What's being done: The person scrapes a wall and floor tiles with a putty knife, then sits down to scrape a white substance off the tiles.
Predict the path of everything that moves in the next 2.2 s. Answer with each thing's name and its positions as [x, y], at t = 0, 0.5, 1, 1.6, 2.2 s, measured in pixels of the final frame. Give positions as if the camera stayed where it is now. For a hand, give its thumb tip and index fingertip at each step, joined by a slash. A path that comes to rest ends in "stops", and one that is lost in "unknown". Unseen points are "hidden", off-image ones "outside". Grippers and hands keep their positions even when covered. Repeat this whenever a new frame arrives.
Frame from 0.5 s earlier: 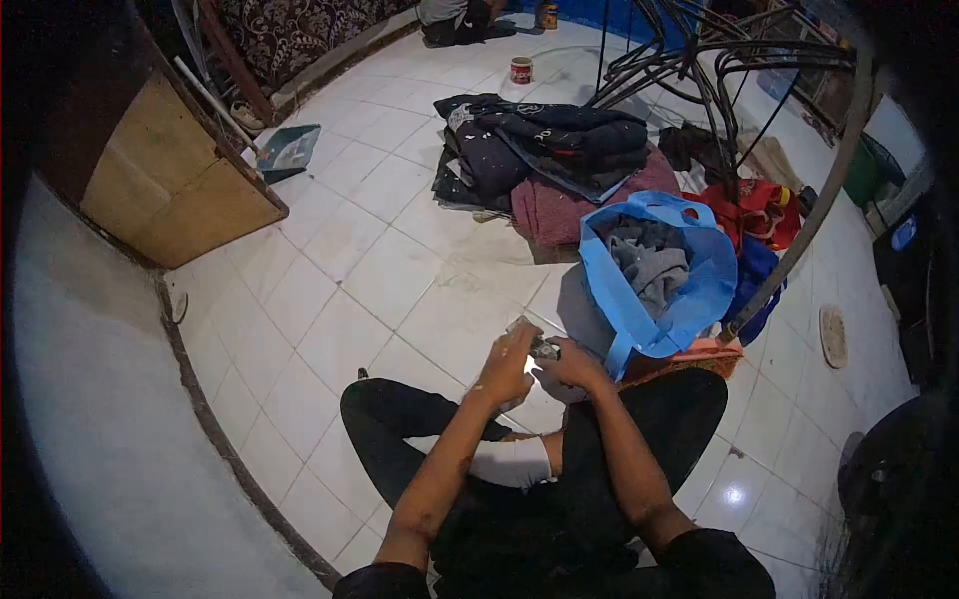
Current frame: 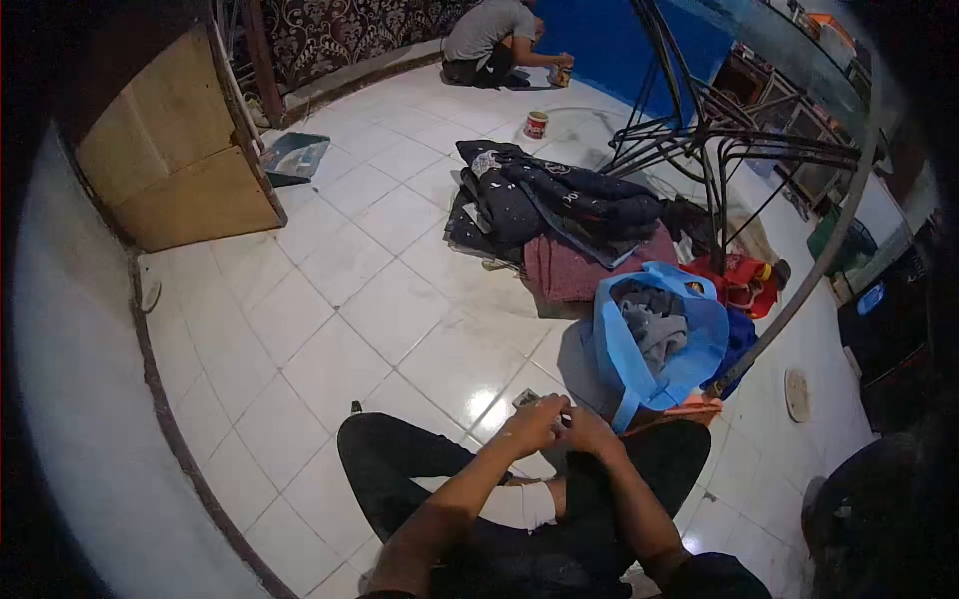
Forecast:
putty knife with green handle: [538, 406] [541, 410] [540, 412] [533, 412] [557, 400]
left hand: [554, 430]/[564, 409] [549, 424]/[554, 406] [548, 423]/[551, 407] [545, 433]/[552, 416] [541, 448]/[528, 437]

